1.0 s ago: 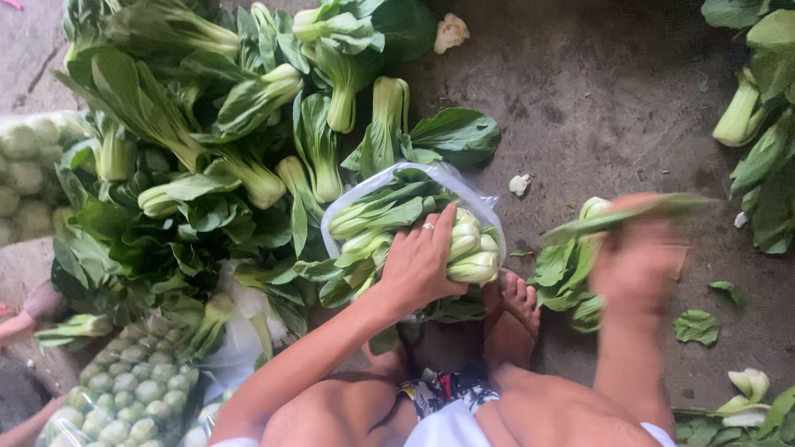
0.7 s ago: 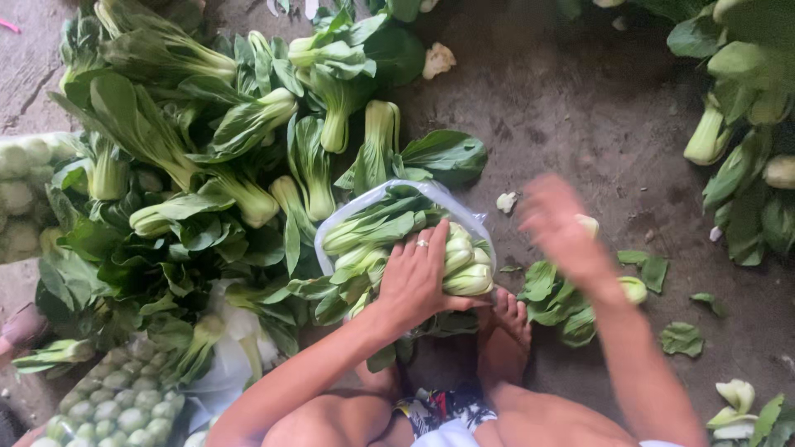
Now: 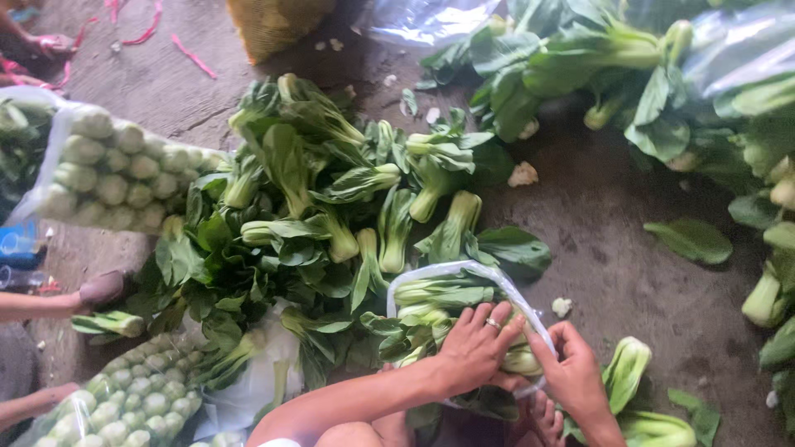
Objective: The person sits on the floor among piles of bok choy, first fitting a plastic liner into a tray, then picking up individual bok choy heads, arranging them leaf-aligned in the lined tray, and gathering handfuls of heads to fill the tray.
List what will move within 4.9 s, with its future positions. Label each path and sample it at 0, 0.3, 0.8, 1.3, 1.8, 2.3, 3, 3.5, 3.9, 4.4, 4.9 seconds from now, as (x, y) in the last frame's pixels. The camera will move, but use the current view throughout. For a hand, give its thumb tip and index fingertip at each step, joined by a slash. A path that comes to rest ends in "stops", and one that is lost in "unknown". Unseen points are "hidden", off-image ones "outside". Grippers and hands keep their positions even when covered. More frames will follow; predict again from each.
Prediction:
bok choy head: hidden hidden (436, 326) (420, 327) (387, 324) outside (466, 423) (435, 390) (443, 388) hidden hidden
large bok choy head: hidden hidden hidden hidden hidden (537, 294) (537, 294) (702, 356) (637, 398) outside outside
bok choy head: (625, 370) (625, 370) (625, 370) (625, 370) (625, 370) (625, 370) (625, 370) (625, 370) (625, 370) (619, 403) outside
bok choy head: (656, 431) (656, 431) (656, 431) (656, 431) (656, 431) (656, 431) (656, 431) (656, 431) (656, 431) (656, 431) outside
left hand: (521, 389)/(524, 314) (476, 352)/(474, 315) (378, 328)/(375, 318) (418, 368)/(406, 322) (363, 341)/(359, 326) outside/(456, 439) outside/(504, 415) (438, 399)/(462, 372) (450, 424)/(458, 336) (392, 417)/(445, 370) (423, 417)/(475, 357)
right hand: (534, 337)/(544, 345) (544, 341)/(546, 336) (538, 362)/(551, 304) (508, 402)/(482, 320) (492, 405)/(472, 322) outside/(516, 386) (531, 310)/(551, 279) (680, 367)/(690, 349) (570, 437)/(595, 374) (611, 381)/(651, 379) outside

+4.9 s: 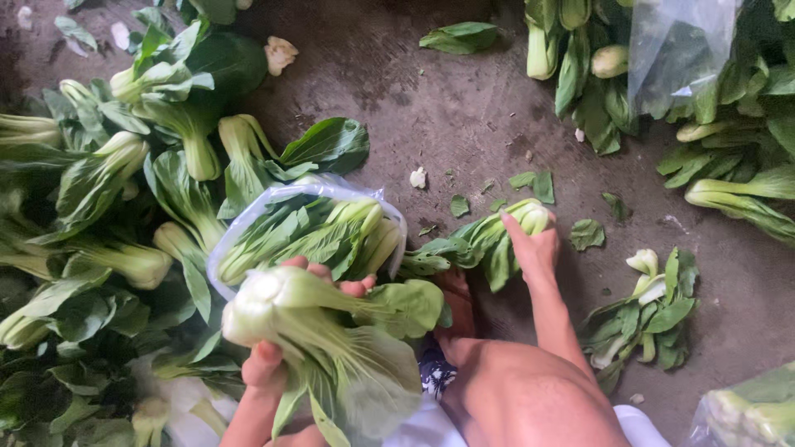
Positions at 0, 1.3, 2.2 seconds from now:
bok choy head: hidden (434, 253) (453, 265)
large bok choy head: (308, 325) (220, 274) (386, 240)
bok choy head: (499, 227) (456, 200) (501, 238)
bok choy head: (532, 225) (453, 271) (532, 262)
left hand: (263, 350)/(301, 255) (445, 279)/(399, 170) (467, 277)/(437, 199)
right hand: (502, 216)/(518, 212) (469, 201)/(465, 152) (518, 277)/(517, 197)

